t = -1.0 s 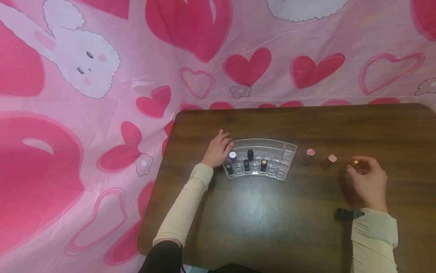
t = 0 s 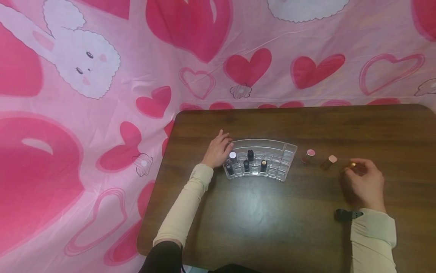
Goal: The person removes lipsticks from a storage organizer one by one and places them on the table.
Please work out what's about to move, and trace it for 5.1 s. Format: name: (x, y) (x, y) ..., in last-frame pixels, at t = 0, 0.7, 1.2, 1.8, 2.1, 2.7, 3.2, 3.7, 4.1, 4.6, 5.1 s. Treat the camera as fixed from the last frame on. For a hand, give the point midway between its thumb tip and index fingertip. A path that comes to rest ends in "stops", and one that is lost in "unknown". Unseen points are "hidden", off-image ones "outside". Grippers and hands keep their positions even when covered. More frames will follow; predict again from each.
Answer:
right hand: (353, 166) (352, 165) (352, 164) (359, 154) (350, 153) (312, 156) (285, 165) (270, 167) (268, 166) (265, 165) (264, 165)

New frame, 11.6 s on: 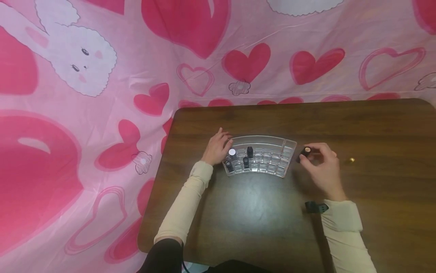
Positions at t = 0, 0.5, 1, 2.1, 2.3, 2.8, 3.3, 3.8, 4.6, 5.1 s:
black round lipstick with beige end: (304, 154) (315, 153) (327, 151) (352, 152) (358, 152) (372, 153) (378, 156) (380, 160) (375, 164) (372, 165)
right hand: (306, 153) (317, 151) (330, 149) (357, 149) (363, 148) (378, 150) (384, 152) (388, 155) (382, 161) (381, 163)

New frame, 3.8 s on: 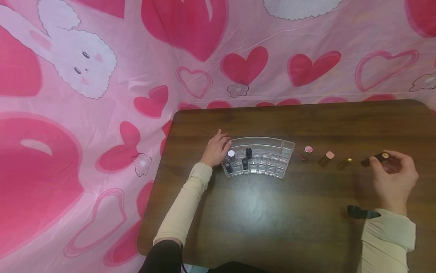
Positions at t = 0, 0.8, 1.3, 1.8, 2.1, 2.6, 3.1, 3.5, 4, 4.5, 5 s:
black round lipstick with beige end: (376, 159) (372, 164) (369, 165) (367, 167) stops
right hand: (384, 155) (379, 161) (377, 163) (375, 164) (374, 165) (373, 164) (374, 164) (374, 164) (375, 163) (378, 163) (387, 157)

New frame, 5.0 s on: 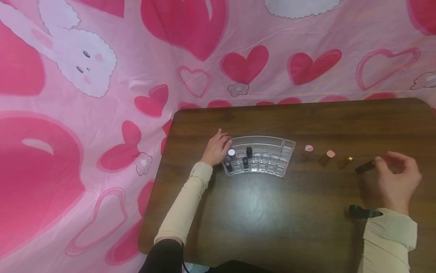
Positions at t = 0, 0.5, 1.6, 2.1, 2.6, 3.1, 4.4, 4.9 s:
right hand: (388, 156) (381, 149) (296, 156) (273, 158) (256, 155) (251, 152) stops

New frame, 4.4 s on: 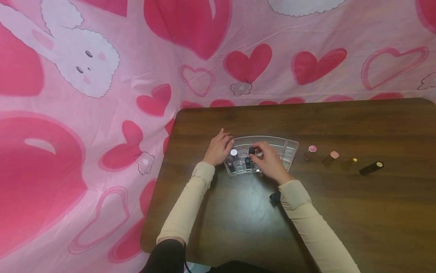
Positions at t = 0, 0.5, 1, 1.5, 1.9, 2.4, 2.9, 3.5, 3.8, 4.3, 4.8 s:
black faceted lipstick: (252, 152) (252, 151) (253, 150) (255, 149) (260, 149) (267, 152) (275, 153) (287, 157) (295, 159) (306, 163) (310, 166)
right hand: (251, 152) (252, 152) (253, 150) (255, 148) (260, 148) (268, 151) (276, 153) (290, 157) (298, 159) (310, 163) (314, 165)

